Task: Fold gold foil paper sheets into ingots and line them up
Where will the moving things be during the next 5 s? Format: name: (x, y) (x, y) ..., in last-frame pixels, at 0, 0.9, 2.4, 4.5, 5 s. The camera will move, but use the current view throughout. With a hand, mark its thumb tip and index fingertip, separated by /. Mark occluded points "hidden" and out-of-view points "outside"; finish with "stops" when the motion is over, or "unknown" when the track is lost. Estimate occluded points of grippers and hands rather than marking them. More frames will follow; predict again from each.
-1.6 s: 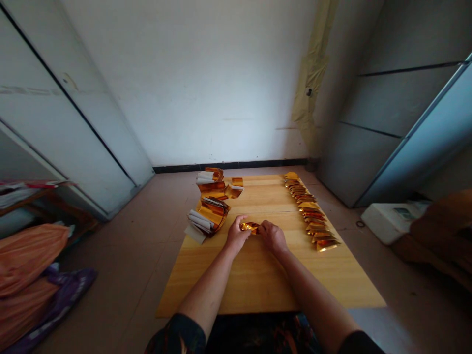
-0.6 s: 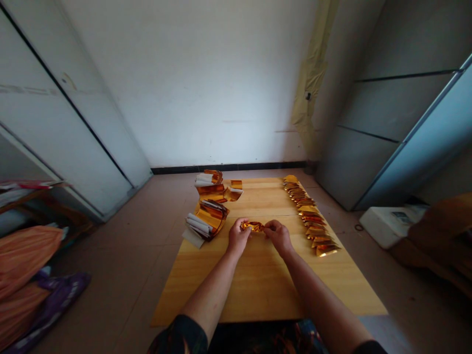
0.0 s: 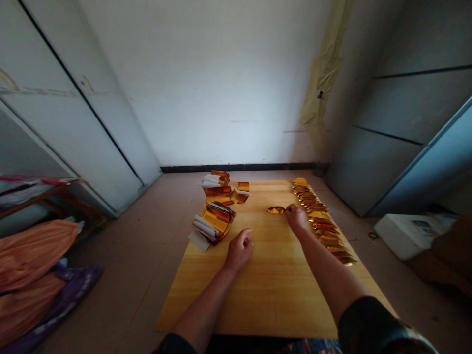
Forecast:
folded gold foil ingot: (277, 209) (274, 210) (280, 187) (283, 183) (283, 183)
left hand: (249, 244)/(252, 231) (250, 246)/(255, 236) (250, 247)/(255, 241) (247, 222)/(243, 216) (251, 236)/(251, 235)
right hand: (287, 212)/(285, 212) (280, 208)/(279, 208) (274, 195)/(276, 191) (220, 232)/(221, 233) (221, 229)/(226, 230)

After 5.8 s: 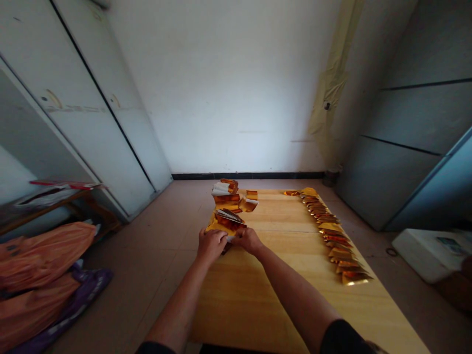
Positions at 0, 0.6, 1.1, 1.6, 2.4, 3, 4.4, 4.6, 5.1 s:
white-backed gold foil sheet: (231, 228) (249, 232) (282, 242) (284, 260) (278, 262) (274, 253) stops
left hand: (225, 236)/(228, 237) (227, 235)/(228, 232) (264, 270)/(276, 252) (273, 271)/(283, 263) (272, 275)/(278, 269) (268, 255)/(264, 234) (262, 253)/(263, 238) stops
right hand: (231, 241)/(236, 243) (261, 239)/(261, 242) (275, 255)/(276, 254) (276, 280)/(276, 285) (293, 272)/(285, 267) (288, 252)/(288, 240) (281, 246)/(282, 245) stops

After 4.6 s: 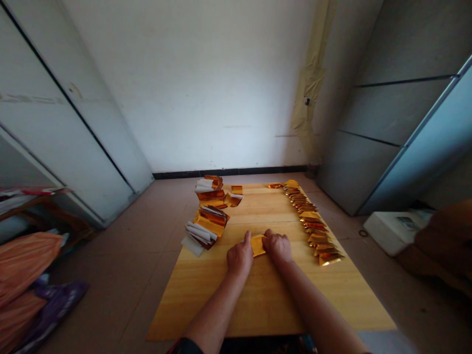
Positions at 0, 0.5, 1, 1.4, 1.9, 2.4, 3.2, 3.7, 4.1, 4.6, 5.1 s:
left hand: (247, 245)/(247, 232) (246, 245)/(249, 233) (245, 245)/(246, 234) (245, 246)/(246, 243) (251, 250)/(251, 253) (250, 254)/(253, 246) (247, 256)/(254, 245) (245, 255)/(254, 246) (247, 256)/(254, 246) (245, 255)/(254, 245) (243, 256)/(253, 246)
right hand: (266, 237)/(267, 238) (265, 237)/(269, 237) (266, 236)/(266, 239) (266, 238)/(265, 242) (266, 242)/(265, 243) (265, 249)/(265, 242) (274, 253)/(272, 239) (280, 244)/(274, 232) (255, 256)/(258, 239) (265, 256)/(264, 240) (277, 254)/(266, 239)

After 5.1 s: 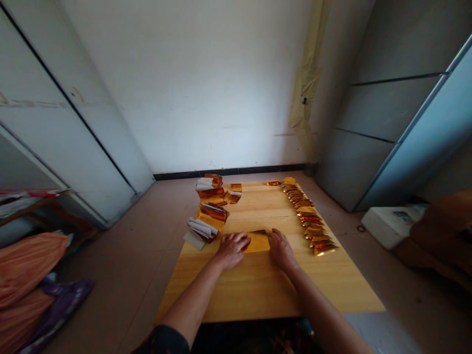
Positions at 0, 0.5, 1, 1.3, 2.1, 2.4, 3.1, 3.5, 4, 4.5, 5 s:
left hand: (242, 250)/(252, 241) (248, 254)/(251, 239) (250, 255)/(252, 240) (251, 256)/(252, 241) (245, 238)/(247, 239) (242, 238)/(246, 231) (242, 237)/(244, 228) (242, 237)/(244, 228) (244, 236)/(245, 238) (247, 240)/(245, 240) (245, 241)/(245, 239)
right hand: (275, 248)/(265, 234) (268, 250)/(264, 244) (266, 252)/(265, 245) (265, 254)/(264, 248) (263, 236)/(260, 238) (261, 233)/(261, 235) (262, 233)/(263, 235) (262, 233)/(263, 235) (261, 234)/(261, 237) (255, 238)/(261, 236) (264, 239)/(264, 236)

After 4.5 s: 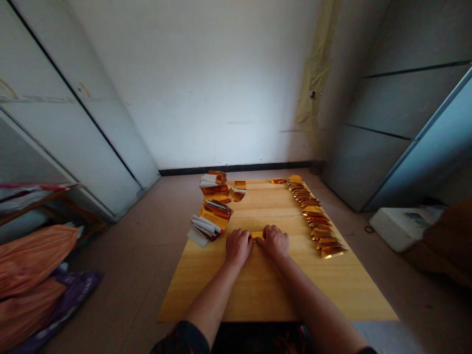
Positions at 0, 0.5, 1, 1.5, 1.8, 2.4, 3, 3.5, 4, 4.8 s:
right hand: (259, 237)/(265, 235) (269, 238)/(269, 235) (275, 235)/(269, 234) (271, 238)/(267, 231) (270, 238)/(267, 236) (268, 243)/(263, 243) (268, 238)/(265, 235) stops

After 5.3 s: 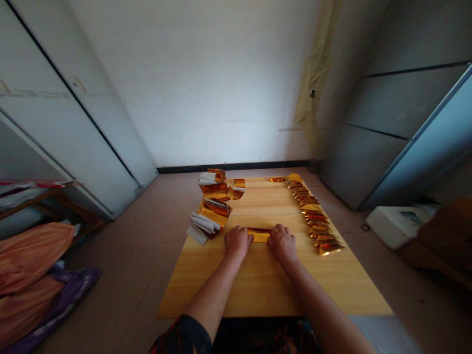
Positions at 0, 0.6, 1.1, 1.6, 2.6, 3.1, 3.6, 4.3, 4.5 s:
white-backed gold foil sheet: (259, 235) (260, 235) (260, 234) (260, 236) (260, 236) (257, 237) (256, 238) (259, 245) (259, 245)
left hand: (250, 235)/(246, 235) (251, 236)/(254, 238) (253, 240)/(253, 236) (245, 239)/(253, 236) (249, 245)/(253, 246) (249, 248)/(253, 250) (244, 244)/(246, 233) (244, 250)/(252, 250) (242, 251)/(252, 249)
right hand: (272, 237)/(271, 235) (269, 237)/(268, 238) (262, 240)/(268, 237) (277, 239)/(270, 237) (272, 244)/(271, 225) (268, 243)/(264, 232) (266, 244)/(264, 242) (271, 258)/(265, 252) (267, 260)/(264, 251)

